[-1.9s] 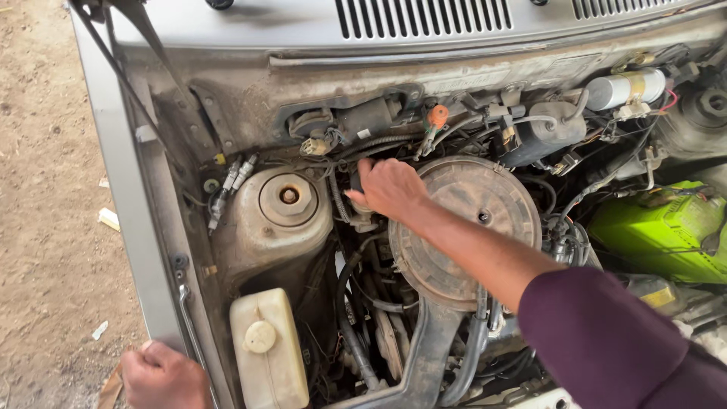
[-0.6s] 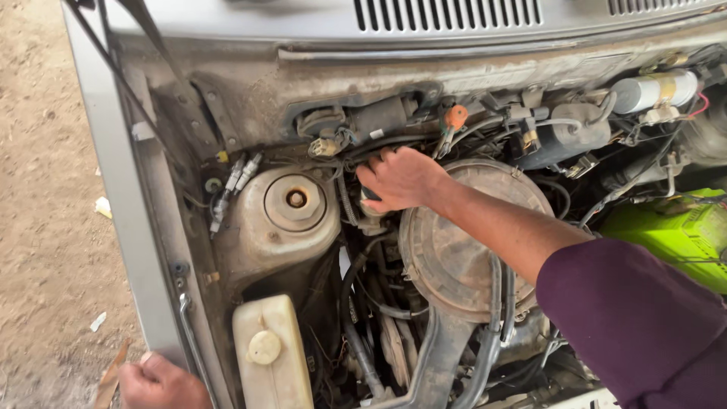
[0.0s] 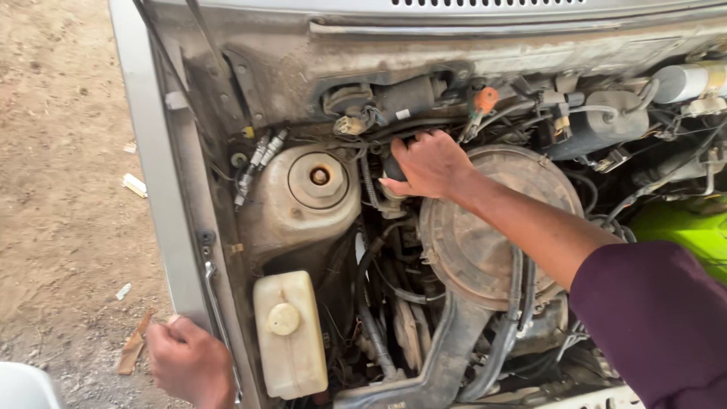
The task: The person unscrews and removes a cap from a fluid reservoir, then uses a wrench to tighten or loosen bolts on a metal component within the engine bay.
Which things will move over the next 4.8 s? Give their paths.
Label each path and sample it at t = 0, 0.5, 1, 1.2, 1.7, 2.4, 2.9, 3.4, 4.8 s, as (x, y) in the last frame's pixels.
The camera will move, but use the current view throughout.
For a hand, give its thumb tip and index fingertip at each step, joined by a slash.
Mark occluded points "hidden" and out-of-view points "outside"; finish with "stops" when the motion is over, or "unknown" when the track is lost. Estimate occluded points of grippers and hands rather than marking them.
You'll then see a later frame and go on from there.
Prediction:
right hand: (382, 181)/(407, 146) (376, 179)/(405, 153) (389, 186)/(410, 151) (372, 179)/(404, 155) (375, 188)/(399, 147) (379, 182)/(401, 153) (401, 193)/(391, 158) (380, 188)/(416, 172) (377, 175)/(384, 163)

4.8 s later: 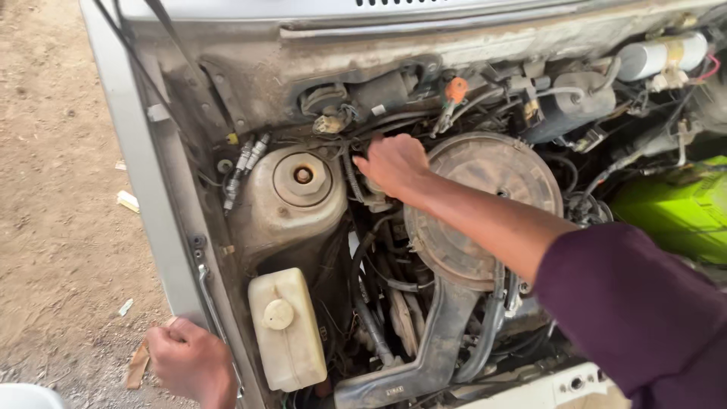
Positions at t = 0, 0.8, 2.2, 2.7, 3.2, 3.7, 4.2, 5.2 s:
silver double-ended ring wrench: (219, 327) (219, 327) (219, 327) (219, 327) (219, 327) (219, 327) (227, 325) (325, 238)
left hand: (179, 321)/(187, 340) (176, 321)/(186, 339) (180, 321)/(188, 337) (179, 321)/(187, 335) (175, 323)/(188, 337) (165, 330)/(184, 336) (158, 334)/(185, 336) (169, 321)/(187, 339)
right hand: (370, 171)/(376, 160) (365, 191)/(385, 149) (353, 180)/(387, 152) (360, 164)/(386, 152) (358, 182)/(381, 152) (213, 329)/(228, 313) (218, 315)/(230, 306) (318, 230)/(325, 241)

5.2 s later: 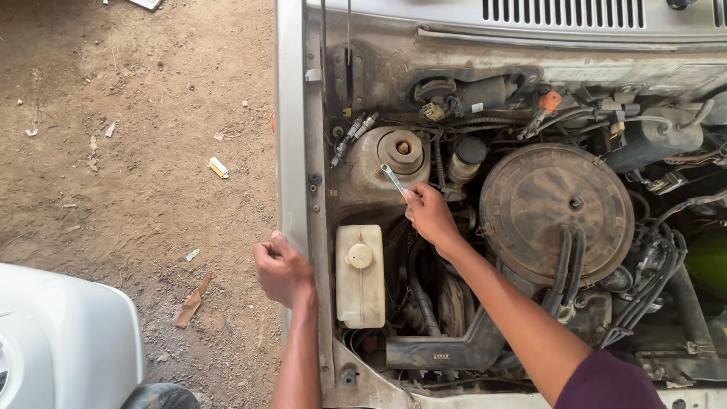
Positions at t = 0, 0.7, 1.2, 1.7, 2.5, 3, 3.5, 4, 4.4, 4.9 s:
silver double-ended ring wrench: (410, 201) (407, 203) (411, 218) (401, 232) (327, 242) (321, 237) (315, 230) (318, 237) stops
right hand: (405, 193)/(407, 205) (400, 194)/(403, 212) (412, 203)/(407, 213) (393, 210)/(385, 221) (319, 237)/(321, 246) (314, 229)/(327, 240) (311, 212)/(323, 223) (316, 223)/(326, 209) (422, 200)/(426, 194) (556, 241)/(579, 250)

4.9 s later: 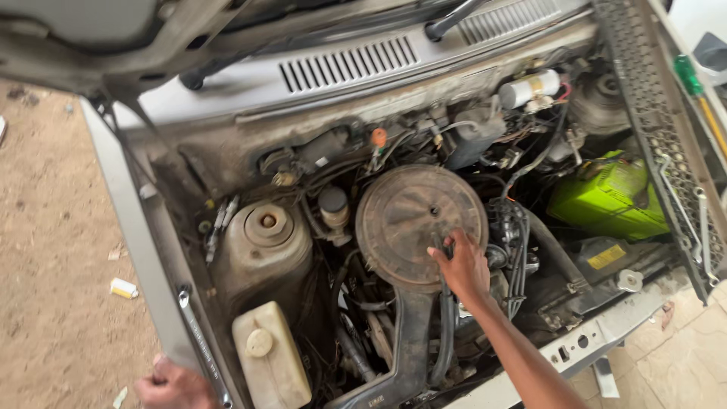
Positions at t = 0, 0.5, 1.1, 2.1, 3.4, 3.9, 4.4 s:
left hand: (158, 356)/(170, 375) (154, 362)/(163, 374) (214, 372)/(217, 382) outside outside (248, 390)/(222, 392) (226, 364)/(205, 373)
right hand: (430, 248)/(449, 249) (430, 253)/(454, 247) (507, 314)/(519, 302) (546, 285)/(556, 286) (530, 280)/(531, 275) (524, 273)/(536, 272) (515, 265)/(530, 267)

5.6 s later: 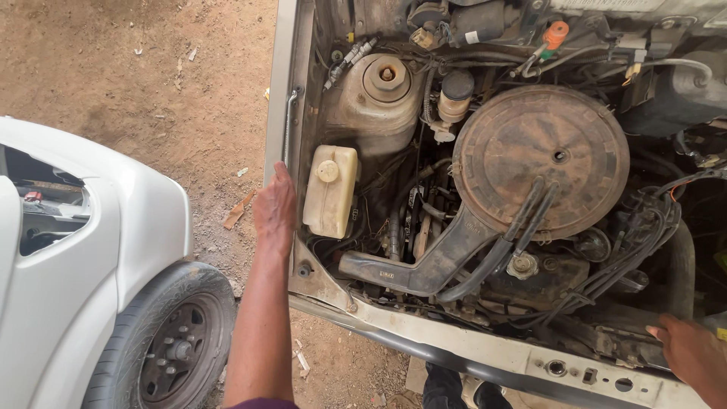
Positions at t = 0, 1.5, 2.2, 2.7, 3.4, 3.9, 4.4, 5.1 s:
silver double-ended ring wrench: (285, 145) (570, 400) (588, 338) (582, 334) (606, 361) (630, 349) (632, 345) (638, 402)
left hand: (282, 179)/(279, 175) outside (568, 373)/(561, 359) (566, 367)/(559, 355) outside (570, 398)/(569, 396) (582, 407)/(575, 400) (632, 370)/(642, 364)
right hand: (646, 324)/(661, 328) (608, 383)/(590, 382) (617, 324)/(600, 322) (611, 316)/(590, 317) (615, 324)/(601, 339) (633, 323)/(624, 344) (655, 316)/(640, 325) outside

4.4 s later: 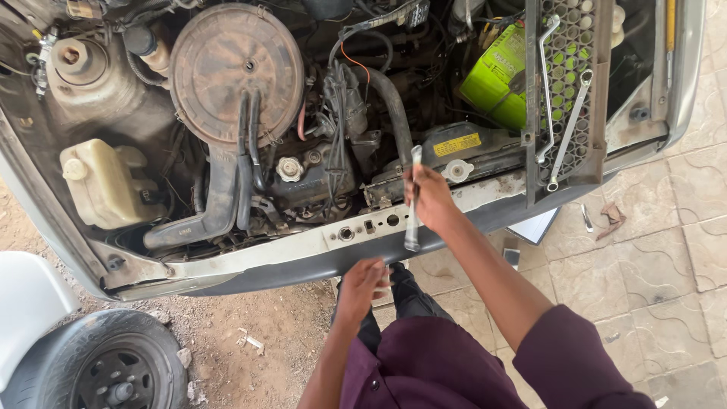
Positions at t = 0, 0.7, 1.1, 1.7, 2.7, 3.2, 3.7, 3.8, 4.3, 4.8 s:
silver double-ended ring wrench: (413, 199) (398, 239) (365, 215) (372, 196) (408, 209) (429, 199) (443, 192) (440, 192) (389, 205) (282, 306)
left hand: (377, 264)/(382, 262) (391, 217)/(399, 208) (376, 200)/(377, 204) (389, 177)/(388, 184) (405, 179)/(411, 192) (408, 177)/(424, 185) (416, 174)/(433, 179) (415, 174)/(431, 179) (394, 184)/(399, 190) (278, 282)/(291, 287)
right hand: (411, 168)/(403, 180) (406, 260)/(389, 252) (429, 237)/(425, 235) (452, 269)/(450, 273) (457, 257)/(454, 262) (468, 259)/(464, 263) (466, 262)/(463, 267) (466, 264)/(462, 268) (456, 264)/(453, 269) (459, 212)/(475, 200)

